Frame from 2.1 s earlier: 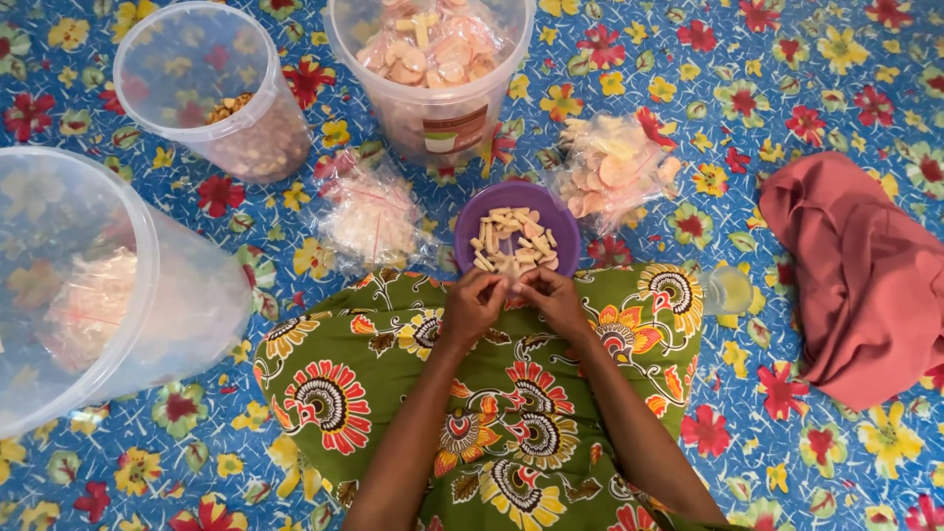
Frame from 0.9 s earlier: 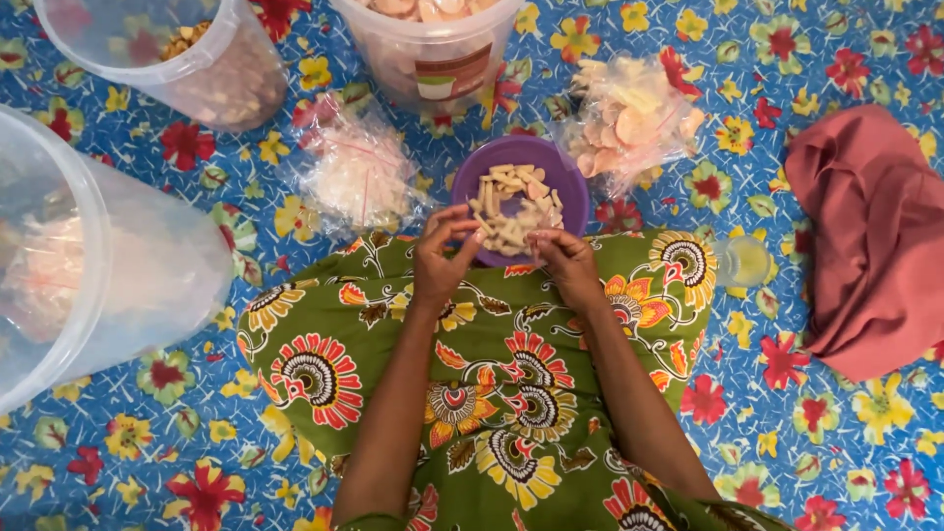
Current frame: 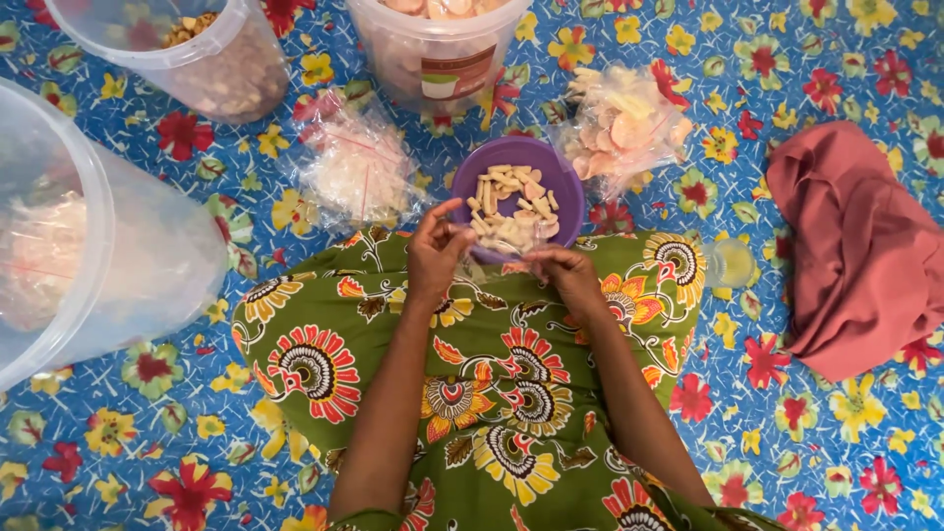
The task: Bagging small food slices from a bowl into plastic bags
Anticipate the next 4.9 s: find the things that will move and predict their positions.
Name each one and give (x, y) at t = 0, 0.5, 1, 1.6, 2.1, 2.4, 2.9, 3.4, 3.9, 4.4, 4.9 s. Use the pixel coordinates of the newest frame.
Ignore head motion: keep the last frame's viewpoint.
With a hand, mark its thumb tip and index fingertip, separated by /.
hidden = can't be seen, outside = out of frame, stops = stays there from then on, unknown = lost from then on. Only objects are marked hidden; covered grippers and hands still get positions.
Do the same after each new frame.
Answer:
small clear zip bag: (501, 251) (511, 255) (511, 260) (513, 253) (495, 232) (496, 231) (499, 235) (506, 242) (504, 243) (498, 234) (463, 210)
pale yellow food stick: hidden hidden hidden hidden hidden hidden (519, 229) (506, 246) (498, 245) hidden hidden
left hand: (474, 235)/(457, 199) (505, 273)/(501, 243) (503, 268)/(500, 253) (502, 258)/(499, 246) (485, 238)/(480, 232) (487, 239)/(482, 232) (489, 239)/(486, 232) (495, 253)/(491, 240) (496, 254)/(494, 239) (490, 247)/(487, 233) (455, 220)/(446, 209)
right hand: (539, 258)/(529, 256) (539, 269)/(526, 267) (524, 273)/(512, 273) (524, 264)/(514, 259) (552, 219)/(550, 210) (543, 219)/(545, 210) (529, 238)/(523, 229) (520, 250)/(515, 242) (508, 255)/(508, 245) (508, 236)/(506, 228) (511, 225)/(504, 213)

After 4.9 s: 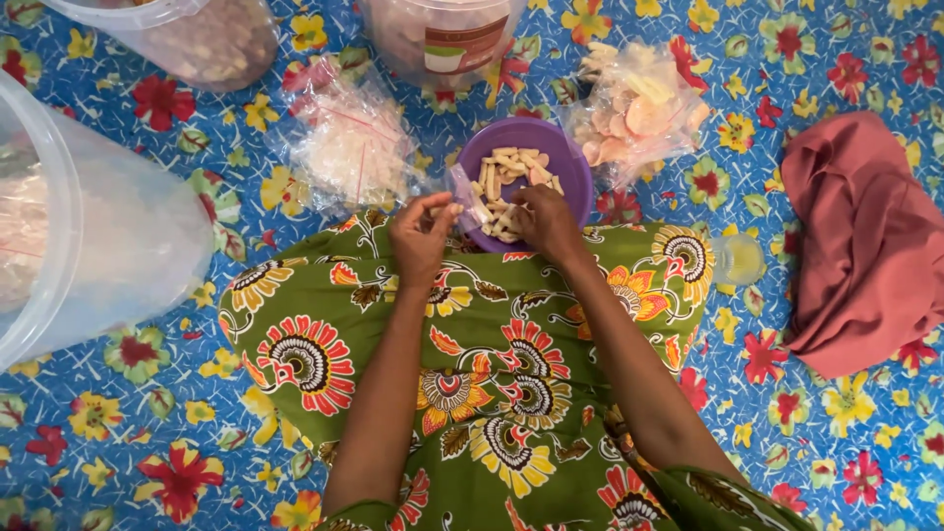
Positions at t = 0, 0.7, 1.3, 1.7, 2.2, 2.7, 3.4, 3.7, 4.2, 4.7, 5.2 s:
small clear zip bag: (468, 199) (475, 205) (498, 237) (511, 253) (526, 252) (535, 257) (539, 261) (497, 224) (477, 178) stops
pale yellow food stick: hidden hidden hidden (522, 247) (513, 263) (522, 269) (519, 272) (473, 232) (455, 183) stops
left hand: (458, 209)/(449, 197) (469, 216)/(461, 202) (489, 246)/(485, 231) (501, 261)/(497, 244) (520, 277)/(521, 248) (530, 281)/(533, 252) (527, 279)/(532, 253) (478, 241)/(478, 214) (459, 189)/(461, 163) (472, 188)/(476, 167) (470, 188)/(473, 162)
right hand: (515, 213)/(509, 200) (513, 233)/(514, 215) (521, 246)/(517, 227) (533, 252)/(527, 242) (542, 254)/(539, 243) (546, 265)/(547, 251) (569, 263)/(571, 250) (574, 256)/(580, 240) (527, 216)/(518, 204) (509, 218)/(508, 200) (531, 198)/(539, 186)

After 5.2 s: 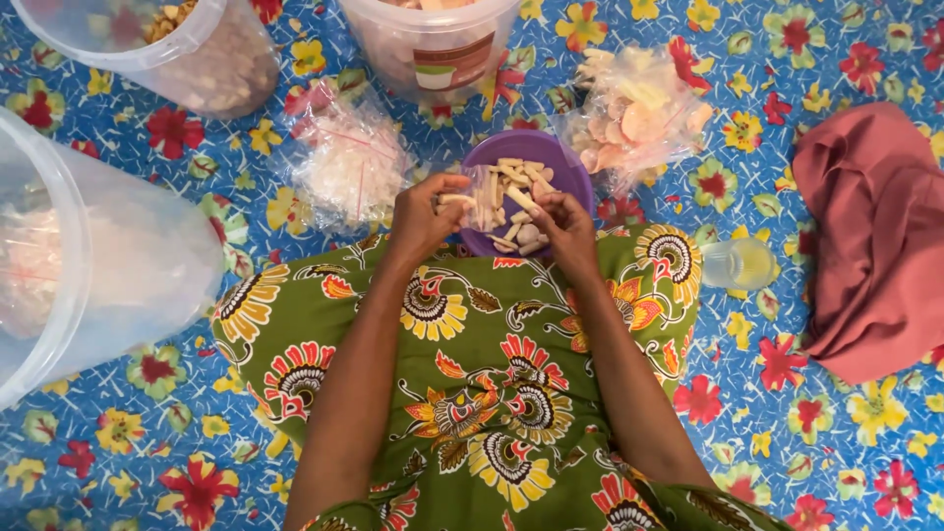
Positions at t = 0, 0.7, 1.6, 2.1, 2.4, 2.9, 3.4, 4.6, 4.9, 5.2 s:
small clear zip bag: (476, 199) (486, 210) (504, 223) (505, 224) (509, 221) (506, 208) (501, 212) (497, 241) (490, 247) (488, 235)
pale yellow food stick: (456, 199) (472, 214) hidden hidden hidden hidden hidden hidden hidden hidden
left hand: (465, 206)/(467, 181) (480, 222)/(482, 192) (487, 242)/(498, 199) (491, 231)/(503, 207) (497, 227)/(508, 199) (497, 220)/(510, 188) (492, 212)/(475, 157) (503, 225)/(490, 216) (495, 225)/(496, 216) (491, 212)/(494, 203)
right hand: (527, 213)/(535, 201) (524, 218)/(526, 205) (517, 226)/(522, 212) (517, 225)/(519, 222) (518, 218)/(524, 218) (522, 207)/(523, 206) (511, 221)/(521, 206) (508, 229)/(511, 205) (499, 237)/(500, 215) (497, 235)/(499, 218)

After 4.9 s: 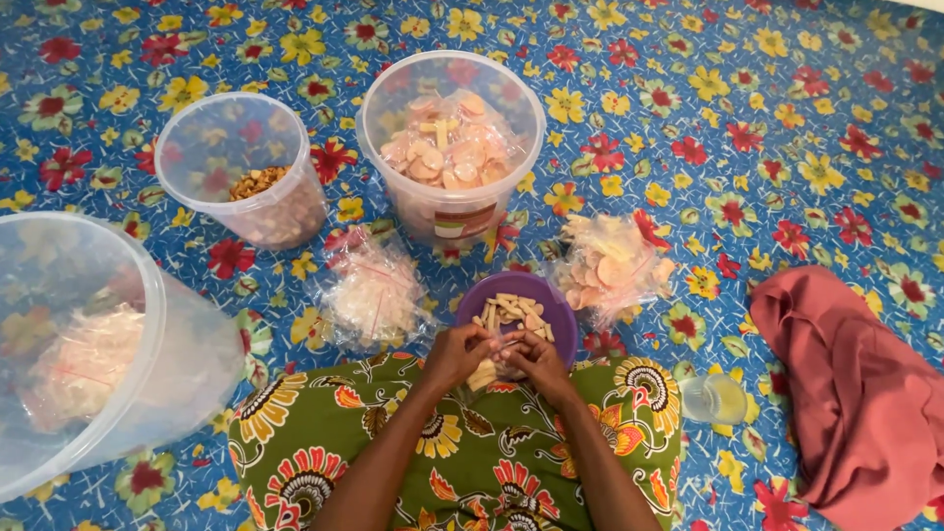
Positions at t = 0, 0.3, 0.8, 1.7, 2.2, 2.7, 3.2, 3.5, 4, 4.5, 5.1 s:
small clear zip bag: (488, 366) (487, 356) (490, 361) (484, 363) (483, 362) (484, 357) (488, 354) (487, 344) (485, 329) (560, 274) (612, 252)
left hand: (494, 347)/(495, 340) (490, 336)/(494, 328) (501, 333)/(500, 329) (489, 332)/(488, 342) (481, 326)/(482, 340) (477, 323)/(481, 335) (477, 321)/(480, 336) (474, 315)/(476, 331) (459, 296)/(466, 315) (448, 297)/(456, 297) (421, 291)/(424, 280)
right hand: (496, 357)/(498, 338) (495, 355)/(497, 341) (498, 350)/(496, 346) (500, 352)/(503, 351) (498, 353)/(503, 356) (499, 350)/(502, 355) (503, 342)/(505, 348) (511, 333)/(512, 339) (502, 309)/(503, 318) (584, 276)/(584, 284) (581, 325)/(586, 315)

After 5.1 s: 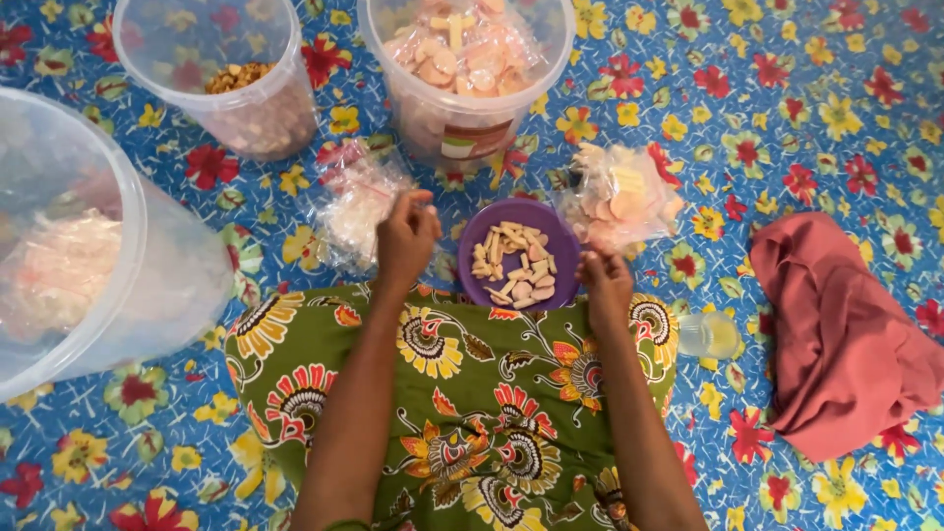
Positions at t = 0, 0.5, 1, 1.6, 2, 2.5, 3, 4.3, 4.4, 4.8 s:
small clear zip bag: hidden hidden hidden hidden hidden (372, 215) (509, 218) (522, 252) stops
left hand: (429, 212)/(432, 200) (382, 214)/(373, 199) (376, 219)/(371, 203) (369, 218)/(373, 208) (366, 220)/(358, 202) (397, 230)/(395, 228) (488, 241)/(484, 234) (485, 234)/(483, 230) (483, 235)/(480, 234) (478, 238)/(477, 237)
right hand: (590, 257)/(595, 248) (572, 266)/(573, 255) (572, 265)/(573, 256) (571, 267)/(572, 256) (571, 268)/(572, 257) (572, 272)/(572, 261) (547, 279)/(544, 263) (555, 269)/(556, 272) (558, 268)/(558, 272) (552, 271)/(554, 264)

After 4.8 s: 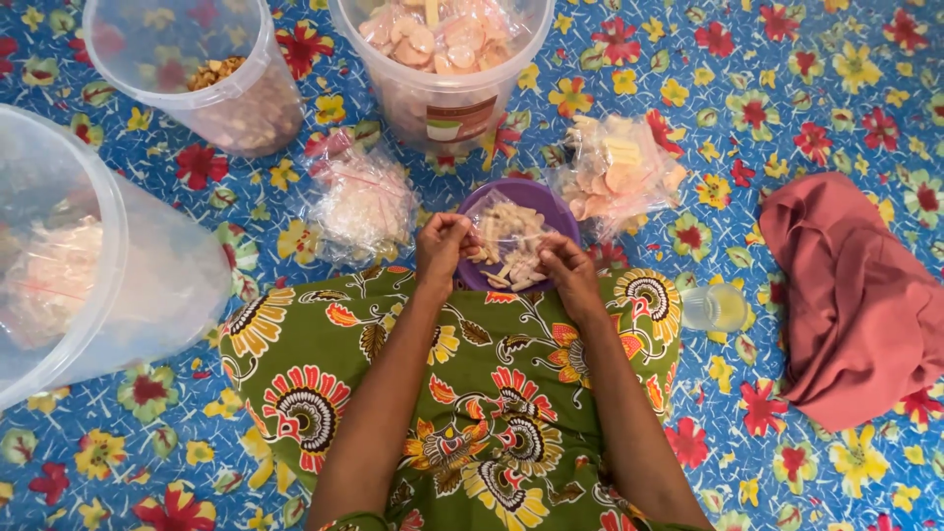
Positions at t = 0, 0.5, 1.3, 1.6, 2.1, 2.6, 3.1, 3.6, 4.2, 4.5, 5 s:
small clear zip bag: (504, 232) (509, 233) (514, 245) (514, 245) (517, 254) (516, 250) (516, 262) (518, 260) (519, 262) (494, 225) (474, 206)
left hand: (465, 221)/(464, 221) (463, 222)/(461, 219) (525, 259)/(523, 245) (523, 263)/(522, 256) (512, 253)/(511, 251) (514, 252)/(508, 252) (508, 260)/(499, 234) (512, 276)/(515, 245) (510, 269)/(510, 254) (482, 232)/(476, 225) (466, 218)/(459, 213)
right hand: (543, 251)/(545, 244) (529, 263)/(535, 259) (520, 265)/(524, 263) (518, 269)/(523, 269) (529, 253)/(532, 252) (534, 257)/(521, 253) (534, 274)/(526, 267) (536, 268)/(532, 270) (529, 277)/(519, 270) (556, 248)/(546, 236) (499, 233)/(495, 228)

